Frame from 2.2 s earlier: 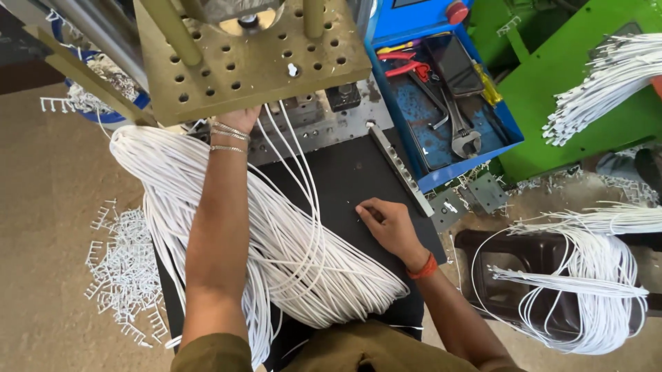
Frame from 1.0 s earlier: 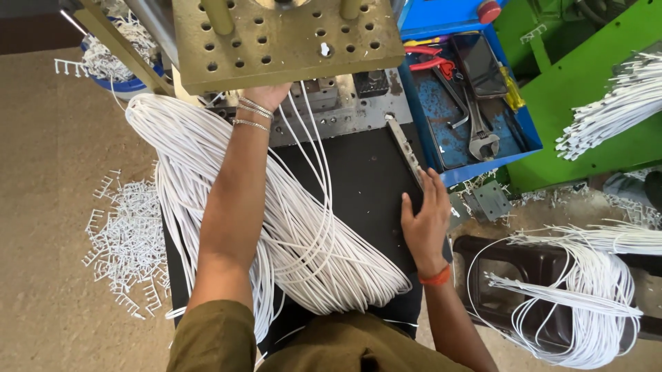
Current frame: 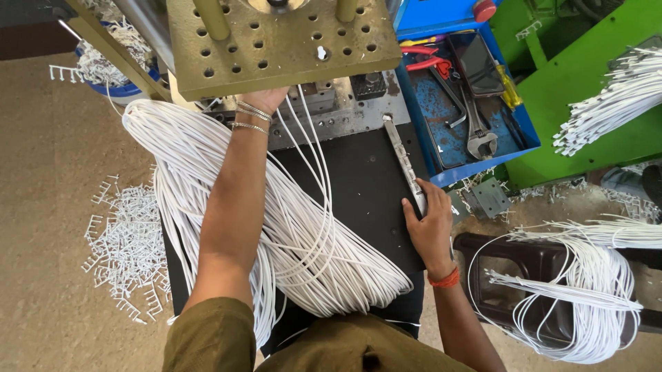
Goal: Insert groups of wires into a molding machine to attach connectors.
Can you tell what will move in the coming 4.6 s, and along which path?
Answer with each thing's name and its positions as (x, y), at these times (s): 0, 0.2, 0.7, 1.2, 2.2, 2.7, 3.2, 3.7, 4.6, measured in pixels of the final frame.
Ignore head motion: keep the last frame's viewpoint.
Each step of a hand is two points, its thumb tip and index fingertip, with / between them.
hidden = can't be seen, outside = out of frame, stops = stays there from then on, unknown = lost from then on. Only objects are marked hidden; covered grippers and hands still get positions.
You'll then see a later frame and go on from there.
group of three white wires: hidden hidden hidden hidden hidden hidden (290, 323) (335, 313) (420, 250)
left hand: (252, 45)/(272, 36) (254, 46)/(273, 38) (282, 66)/(285, 60) (71, 260)/(93, 259) (280, 303)/(285, 300) (298, 320)/(297, 315) (292, 324)/(299, 324) (308, 324)/(322, 322) (396, 273)/(383, 273)
right hand: (407, 200)/(420, 181) (406, 199)/(420, 181) (408, 202)/(420, 183) (411, 210)/(423, 192) (415, 268)/(401, 237) (372, 267)/(368, 247) (346, 300)/(339, 286) (367, 337)/(356, 311) (462, 214)/(442, 208)

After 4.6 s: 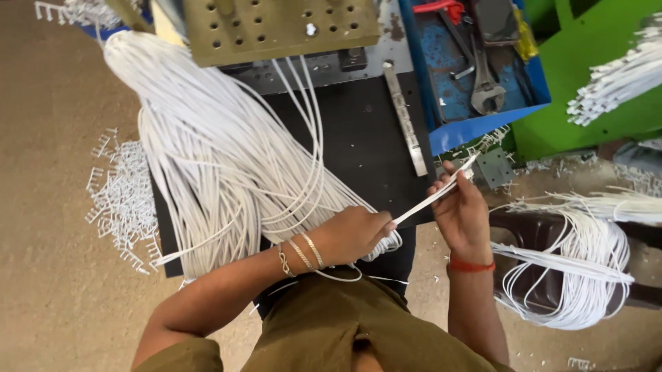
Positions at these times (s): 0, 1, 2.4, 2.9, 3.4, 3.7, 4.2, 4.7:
slotted metal fixture bar: (404, 119) (400, 110) (403, 126) (415, 120) (414, 127) (417, 127) (409, 124) (414, 133)
group of three white wires: (419, 207) (364, 189) (366, 183) (362, 180) (358, 190) (359, 190) (353, 163) (334, 173)
left hand: (393, 226)/(380, 227) (377, 92)/(382, 91) (434, 121)/(432, 113) (419, 89)/(416, 85) (410, 105)/(408, 106) (412, 108)/(407, 108) (438, 85)/(441, 76) (415, 120)/(410, 121)
right hand: (464, 173)/(444, 167) (421, 165)/(409, 156) (404, 171)/(395, 177) (450, 165)/(425, 162) (443, 163)/(418, 167) (432, 162)/(414, 162) (422, 163)/(406, 162) (421, 162)/(407, 162)

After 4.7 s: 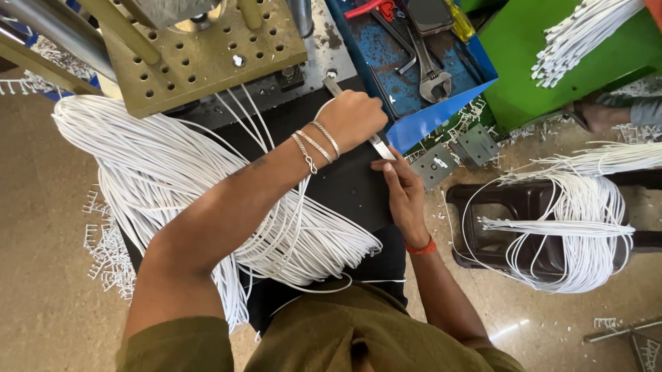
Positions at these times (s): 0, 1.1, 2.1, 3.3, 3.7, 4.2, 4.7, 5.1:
slotted metal fixture bar: (373, 137) (342, 152) (349, 162) stops
group of three white wires: (253, 122) (256, 136) (252, 140) (256, 144) (253, 145) (249, 141) (242, 142) (237, 141)
group of three white wires: (303, 191) (323, 174) stops
left hand: (372, 124)/(368, 126) (236, 106)/(232, 99) (246, 106)/(254, 109) (247, 110)/(256, 110) (239, 103)/(253, 106) (241, 105)/(253, 109) (243, 105)/(251, 113) (247, 109)/(256, 115)
right hand: (386, 164)/(374, 167) (356, 176)/(352, 165) (312, 70)/(312, 72) (305, 66)/(302, 50) (308, 71)/(301, 57) (302, 69)/(302, 48) (268, 51)/(257, 30) (243, 36)/(234, 17)

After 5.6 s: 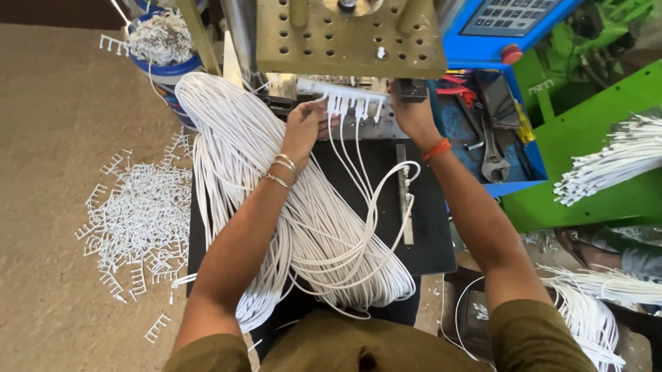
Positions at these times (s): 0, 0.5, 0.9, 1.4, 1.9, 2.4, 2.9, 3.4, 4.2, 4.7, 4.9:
slotted metal fixture bar: (404, 194) (404, 194) (404, 194) (404, 194) (404, 194) (410, 183) (425, 144) hidden hidden hidden hidden
slotted metal fixture bar: (346, 91) (357, 129) (355, 112) (355, 111) (446, 167) (437, 177) (437, 177) (437, 177) (437, 177) (432, 168) (431, 165)
group of three white wires: (352, 163) (355, 182) (361, 174) (314, 169) hidden hidden hidden hidden hidden hidden hidden
group of three white wires: (383, 196) (383, 196) (383, 196) (383, 196) (383, 196) (383, 204) (398, 190) (352, 137) (348, 144) (354, 148) (360, 145)
white comb-shaped plastic runner: (352, 101) (355, 124) (184, 78) hidden hidden hidden hidden hidden hidden hidden hidden
left hand: (320, 106)/(326, 107) (331, 120)/(325, 141) (158, 92)/(131, 86) (313, 175)/(317, 186) (151, 274)/(151, 290) (390, 188)/(388, 186) (392, 215)/(386, 204) (366, 160)/(361, 183) (347, 93)/(336, 78) (331, 91)/(328, 87) (338, 92)/(334, 80)
right hand: (393, 82)/(392, 81) (373, 112)/(401, 127) (385, 108)/(408, 133) (390, 124)/(404, 138) (455, 183)/(464, 191) (418, 219)/(428, 204) (454, 166)/(455, 160) (377, 77)/(376, 59) (354, 81)/(351, 67) (345, 75)/(350, 58) (345, 74)/(349, 58)

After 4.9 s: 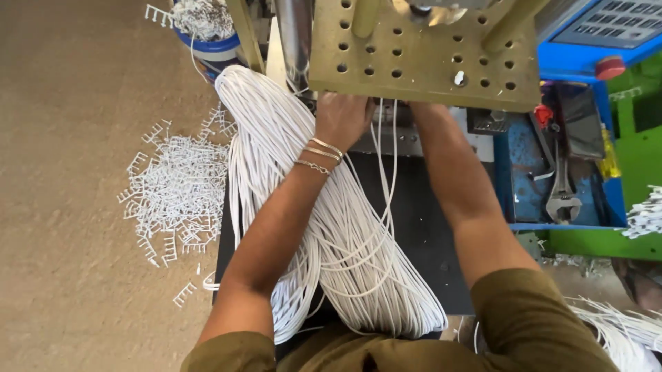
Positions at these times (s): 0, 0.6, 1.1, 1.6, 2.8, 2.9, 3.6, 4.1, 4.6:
slotted metal fixture bar: (465, 195) (460, 183) (464, 201) (464, 201) (464, 201) (464, 201) (464, 201) (462, 191) (449, 191)
group of three white wires: (386, 157) (373, 166) (375, 144) stops
group of three white wires: hidden hidden hidden hidden (373, 336) (382, 330) (469, 272) (465, 281) (447, 289)
left hand: (370, 105)/(367, 92) (364, 105)/(369, 91) (323, 316)/(325, 329) (341, 322)/(331, 324) (346, 310)/(370, 324) (363, 319)/(388, 327) (454, 278)/(451, 286) (492, 253)/(491, 232) (429, 197)/(432, 186)
right hand: (378, 83)/(385, 65) (453, 197)/(462, 180) (432, 265)/(442, 254) (389, 305)/(397, 297) outside/(366, 344) (395, 362)/(384, 344) (503, 282)/(475, 273) (470, 262)/(453, 251) (466, 243)/(453, 247)

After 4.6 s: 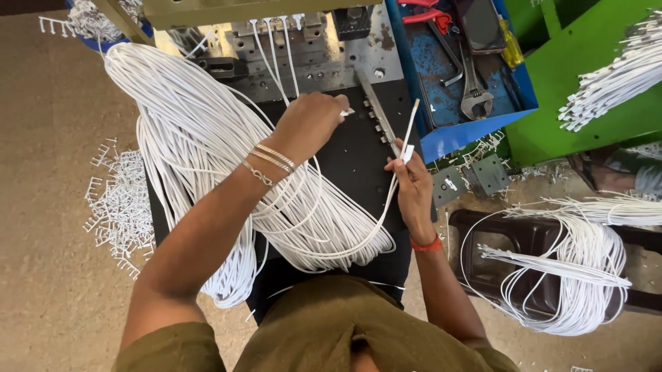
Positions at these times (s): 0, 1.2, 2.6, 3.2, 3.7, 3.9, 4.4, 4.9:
slotted metal fixture bar: (379, 116) (385, 115) (388, 119) (388, 122) (388, 123) (391, 127) (371, 104) (391, 126)
group of three white wires: (385, 207) (388, 194) (378, 177) (360, 188) (359, 185) (360, 185) (371, 179) (348, 171)
left hand: (343, 118)/(344, 107) (373, 81)/(371, 82) (425, 55)/(437, 55) (387, 95)/(383, 100) (389, 103)/(381, 108) (391, 104)/(385, 108) (430, 124)/(430, 126) (396, 109)/(391, 112)
right hand: (399, 161)/(389, 169) (415, 147)/(404, 145) (420, 147)/(404, 146) (418, 147)/(402, 146) (419, 148)/(402, 146) (424, 148)/(404, 147) (412, 154)/(400, 150) (419, 149)/(397, 170)

